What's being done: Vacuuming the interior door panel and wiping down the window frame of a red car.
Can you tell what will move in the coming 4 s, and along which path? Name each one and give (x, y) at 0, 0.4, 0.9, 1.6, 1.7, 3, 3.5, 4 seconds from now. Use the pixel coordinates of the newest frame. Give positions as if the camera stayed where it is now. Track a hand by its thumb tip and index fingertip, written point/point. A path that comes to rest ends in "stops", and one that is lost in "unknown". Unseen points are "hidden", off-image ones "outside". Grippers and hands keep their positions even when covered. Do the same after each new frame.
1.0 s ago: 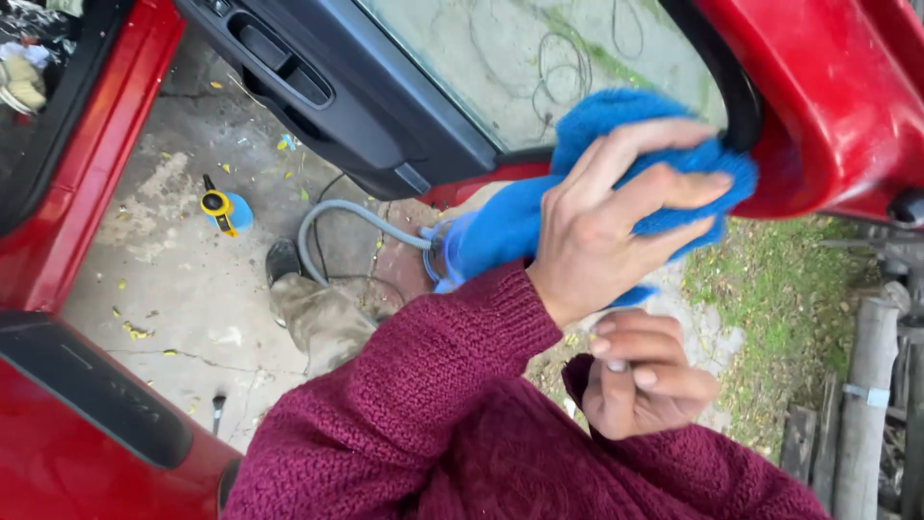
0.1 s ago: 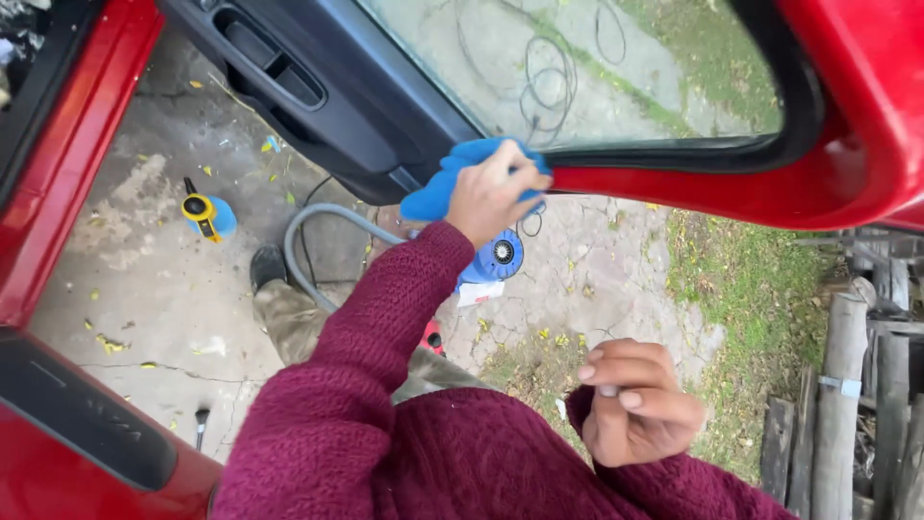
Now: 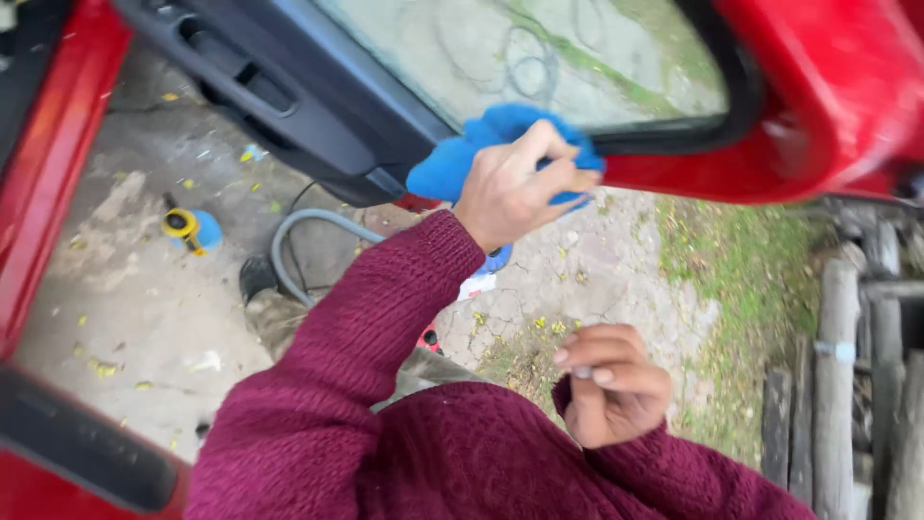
blue microfiber cloth: (502, 152) (553, 169) (503, 196) (462, 177) (460, 177) (449, 197) (491, 168) (423, 192)
left hand: (591, 187)/(591, 178) (633, 215)/(652, 206) (537, 220)/(543, 203) (527, 204)/(529, 194) (529, 197)/(537, 195) (534, 202)/(522, 178) (590, 180)/(587, 162) (473, 183)/(467, 167)
right hand: (588, 361)/(610, 371) (582, 347)/(602, 352) (573, 317)/(594, 318) (565, 288)/(589, 292) (561, 286)/(586, 285) (531, 341)/(548, 346) (611, 350)/(632, 352) (607, 342)/(632, 339)

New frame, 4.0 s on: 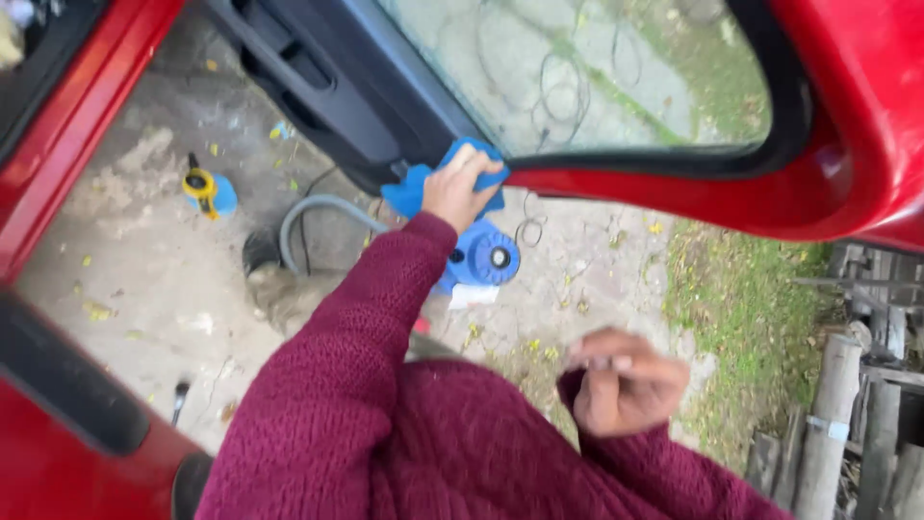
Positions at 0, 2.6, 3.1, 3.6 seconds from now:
blue microfiber cloth: (445, 181) outside outside (591, 199)
left hand: (496, 182)/(494, 164) outside outside (603, 247)/(629, 223)

